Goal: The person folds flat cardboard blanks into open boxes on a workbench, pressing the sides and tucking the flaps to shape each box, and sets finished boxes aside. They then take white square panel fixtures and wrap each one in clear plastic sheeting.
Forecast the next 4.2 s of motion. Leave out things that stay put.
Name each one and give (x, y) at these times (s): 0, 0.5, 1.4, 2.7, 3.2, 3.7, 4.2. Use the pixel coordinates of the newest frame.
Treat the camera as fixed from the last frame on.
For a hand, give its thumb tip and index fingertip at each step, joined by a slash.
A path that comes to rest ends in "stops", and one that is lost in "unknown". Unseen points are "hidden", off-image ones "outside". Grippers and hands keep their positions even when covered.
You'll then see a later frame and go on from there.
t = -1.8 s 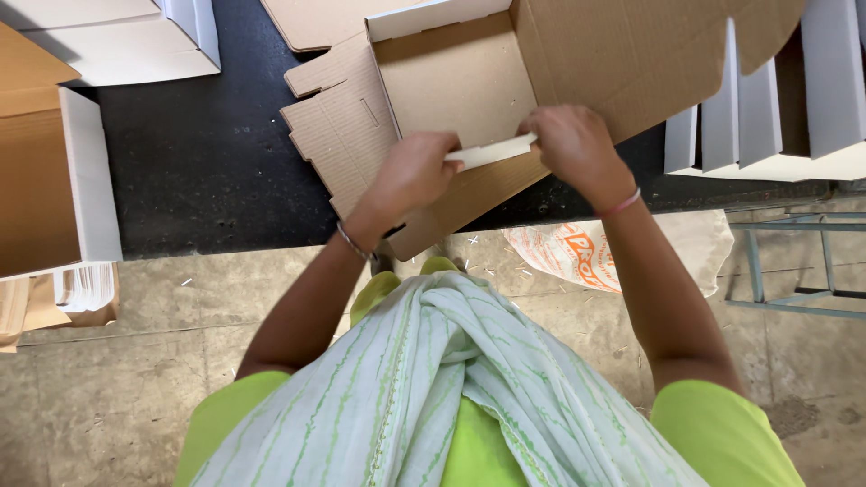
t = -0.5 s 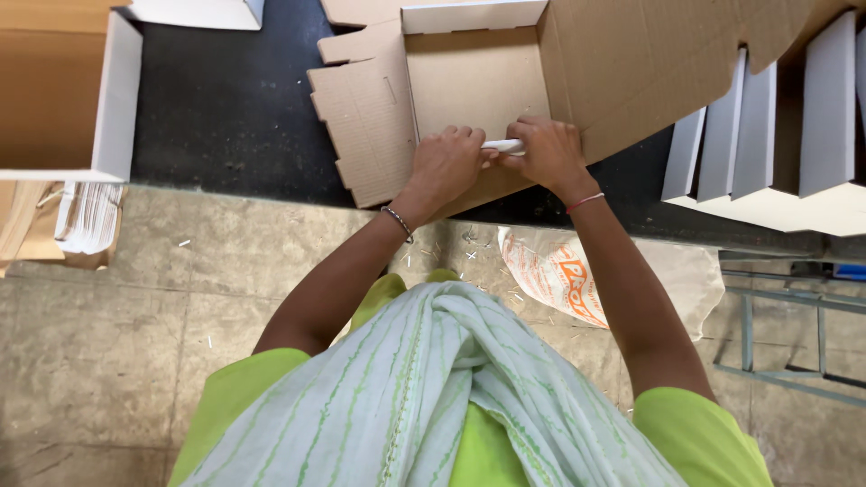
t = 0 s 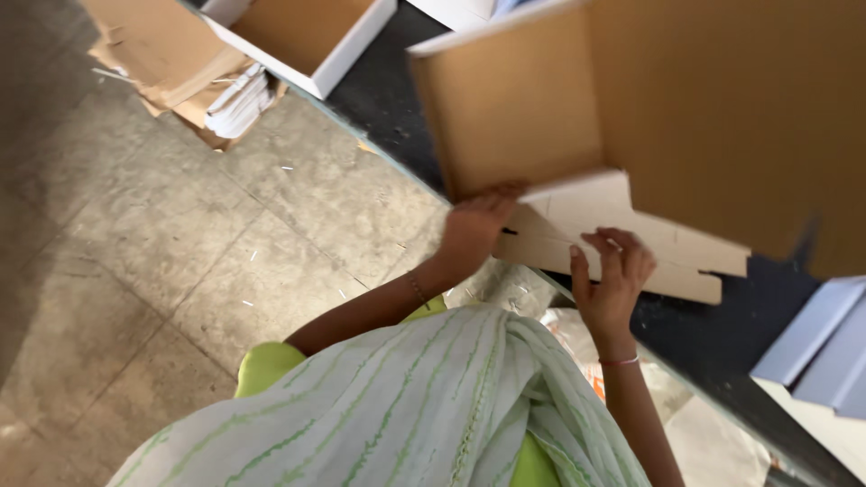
white and brown cardboard box: (541, 101) (278, 11) outside stops
white and brown cardboard box: (616, 237) (628, 182) (591, 195) (614, 192) (608, 193) (599, 199) (596, 204)
left hand: (500, 214)/(518, 186) (332, 48)/outside (484, 136)/(496, 107) (492, 168)/(500, 149) (565, 243)/(567, 192) (561, 248)/(576, 204) (603, 190)/(609, 142)
right hand: (576, 249)/(587, 238) (565, 263)/(566, 256) (651, 287)/(677, 278) (688, 325)/(693, 321) (586, 250)/(644, 243) (586, 247)/(608, 230) (619, 193)/(665, 179)

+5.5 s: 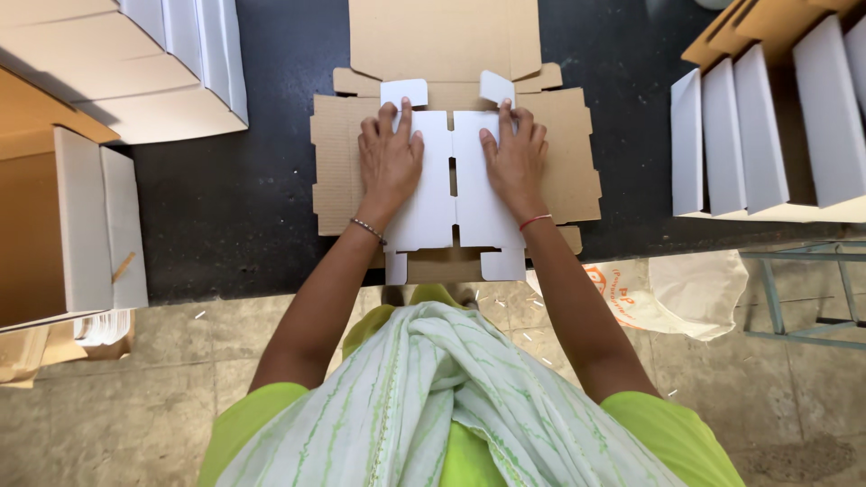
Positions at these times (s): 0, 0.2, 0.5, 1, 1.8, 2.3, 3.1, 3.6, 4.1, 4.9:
white and brown cardboard box: (452, 162) (451, 166) (453, 161) (454, 167) (453, 174) (456, 173) (468, 156) (471, 155) (487, 158) (494, 141)
left hand: (419, 136)/(404, 100) (424, 135)/(409, 106) (432, 117)/(422, 108) (372, 50)/(385, 82) (425, 286)/(418, 245) (428, 263)/(408, 222) (346, 32)/(400, 53) (379, 72)/(377, 70) (421, 122)/(386, 99) (414, 138)/(362, 121)
right hand: (481, 130)/(504, 100) (477, 130)/(498, 106) (468, 116)/(479, 107) (537, 31)/(486, 71) (484, 306)/(491, 279) (475, 274)/(459, 254) (492, 235)/(484, 231) (497, 234)/(487, 230) (481, 248)/(453, 238) (464, 221)/(467, 199)

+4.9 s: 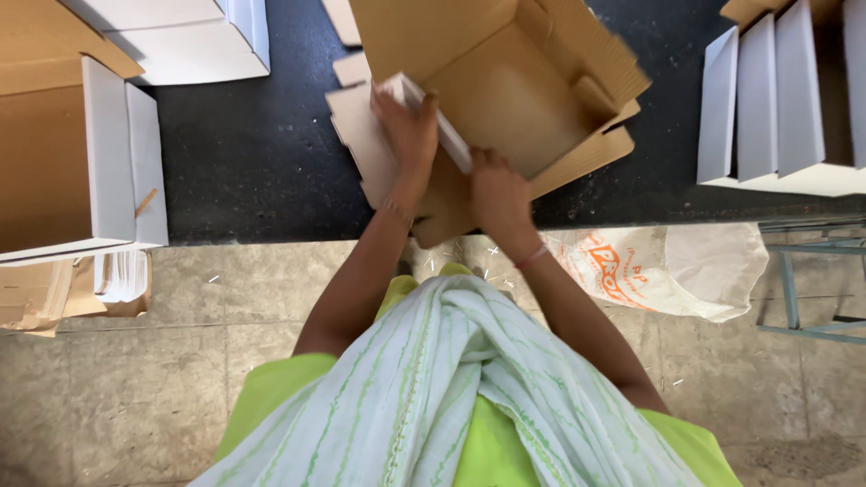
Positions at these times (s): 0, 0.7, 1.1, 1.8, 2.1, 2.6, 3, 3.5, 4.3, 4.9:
white and brown cardboard box: (507, 95) (532, 82) (539, 78) (492, 109) (480, 107) (476, 111) (470, 101) (467, 95) (463, 103) (151, 172)
white and brown cardboard box: (368, 142) (368, 142) (368, 142) (368, 142) (368, 142) (368, 142) (368, 142) (368, 142) (368, 142) (458, 157)
left hand: (428, 91)/(378, 71) (509, 145)/(486, 131) (489, 145)/(484, 135) (455, 176)/(470, 179) (403, 116)/(413, 115) (487, 211)/(466, 190) (468, 181)/(457, 174) (468, 171)/(473, 146) (484, 177)/(468, 172) (239, 219)/(216, 186)
right hand: (474, 176)/(478, 154) (511, 150)/(526, 154) (503, 162)/(514, 160) (633, 122)/(603, 102) (561, 169)/(560, 164) (559, 167)/(549, 162) (561, 142)/(535, 140) (543, 146)/(517, 128) (486, 176)/(498, 158) (460, 235)/(449, 225)

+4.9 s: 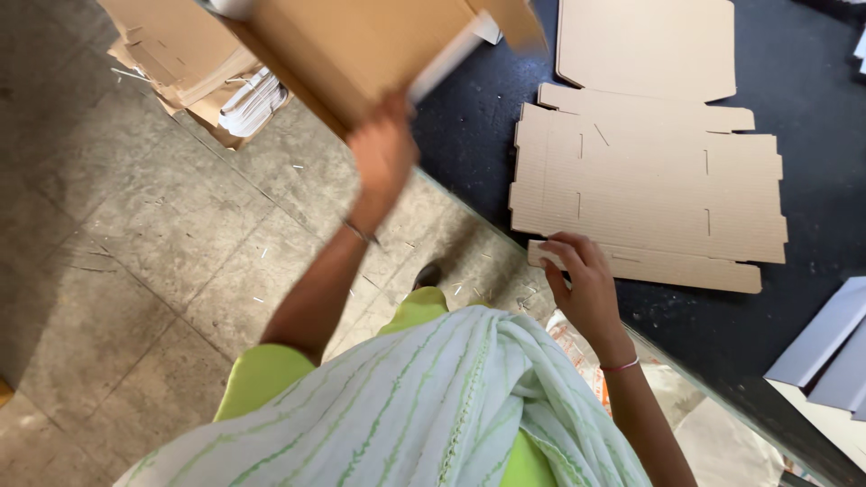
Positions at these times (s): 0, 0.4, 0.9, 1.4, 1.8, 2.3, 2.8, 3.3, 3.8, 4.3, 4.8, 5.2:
white and brown cardboard box: (365, 41) (339, 17) outside stops
white and brown cardboard box: (647, 169) (649, 175) (637, 184) (624, 177) (624, 185) (630, 168) (630, 168) (630, 168) (630, 168) (630, 168) (618, 180) (626, 181)
right hand: (544, 261)/(544, 246) (545, 262)/(541, 253) (767, 233)/(827, 231) (694, 240)/(732, 238) (581, 110)/(622, 88) (534, 293)/(536, 266) (409, 141)/(403, 126) (338, 91)/(340, 85) (357, 80)/(360, 81) (414, 195)/(416, 174) (610, 296)/(626, 289) (583, 312)/(587, 339)

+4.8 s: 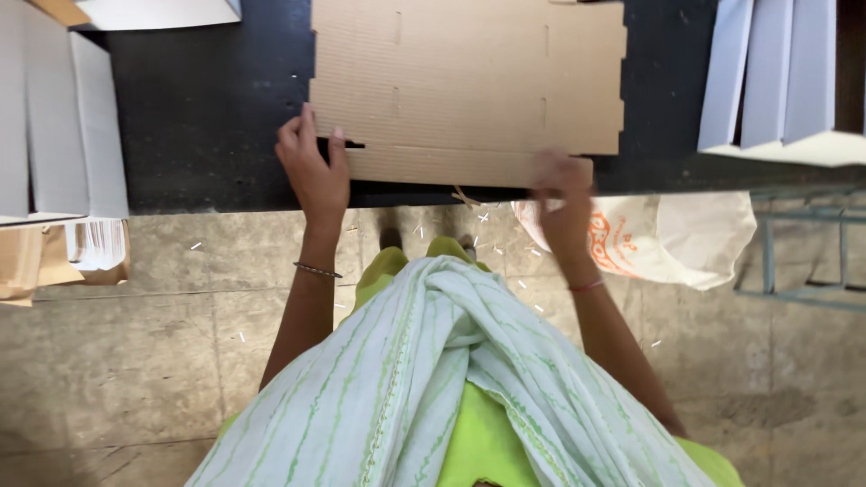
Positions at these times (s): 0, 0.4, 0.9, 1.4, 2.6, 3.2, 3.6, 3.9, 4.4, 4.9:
white and brown cardboard box: (467, 74) (474, 71) (473, 74) (467, 60) (469, 85) (475, 76) (472, 85) (472, 98) (481, 94) (465, 88)
left hand: (338, 133)/(307, 104) (338, 138)/(309, 111) (341, 144)/(313, 120) (337, 135)/(326, 113) (455, 113)/(441, 61) outside (420, 31)/outside (441, 48)/(426, 17) outside (268, 90)/(292, 72)
right hand: (536, 179)/(544, 163) (524, 211)/(543, 230) (601, 131)/(628, 113) (623, 131)/(621, 112) (479, 98)/(493, 52) (548, 4)/outside (520, 28)/outside (498, 48)/(523, 17) outside/(542, 5) (667, 113)/(614, 116)

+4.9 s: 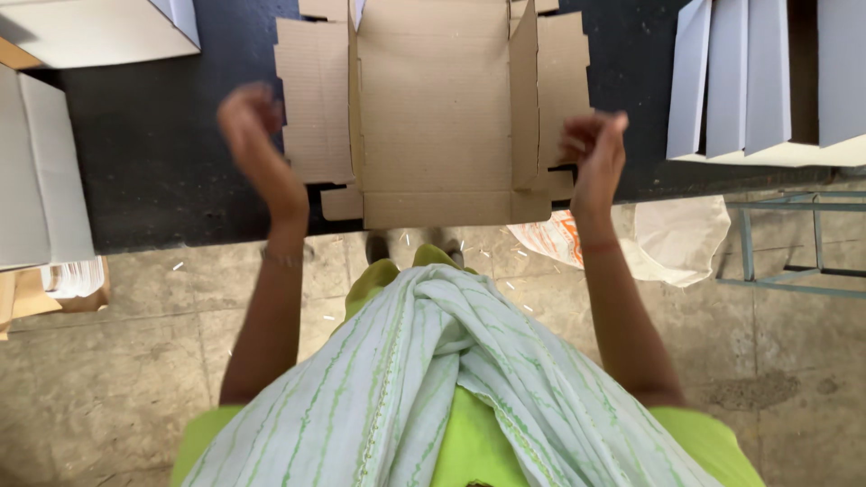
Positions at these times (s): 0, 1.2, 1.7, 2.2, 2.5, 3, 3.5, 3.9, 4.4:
white and brown cardboard box: (436, 101) (453, 89) (456, 94) (465, 97) (463, 85) (464, 87) (481, 86) (472, 74) (514, 49)
left hand: (244, 114)/(267, 94) (330, 145)/(338, 116) outside outside/(381, 1) outside (373, 48)/(356, 7) (409, 50)/outside (382, 52)/(341, 14) (501, 141)/(487, 103)
right hand: (626, 116)/(579, 120) (467, 179)/(460, 173) (474, 189)/(465, 183) (476, 186)/(461, 174) (466, 189)/(418, 158) (466, 185)/(432, 171) (479, 187)/(473, 184) (412, 180)/(430, 148) (524, 140)/(520, 125)

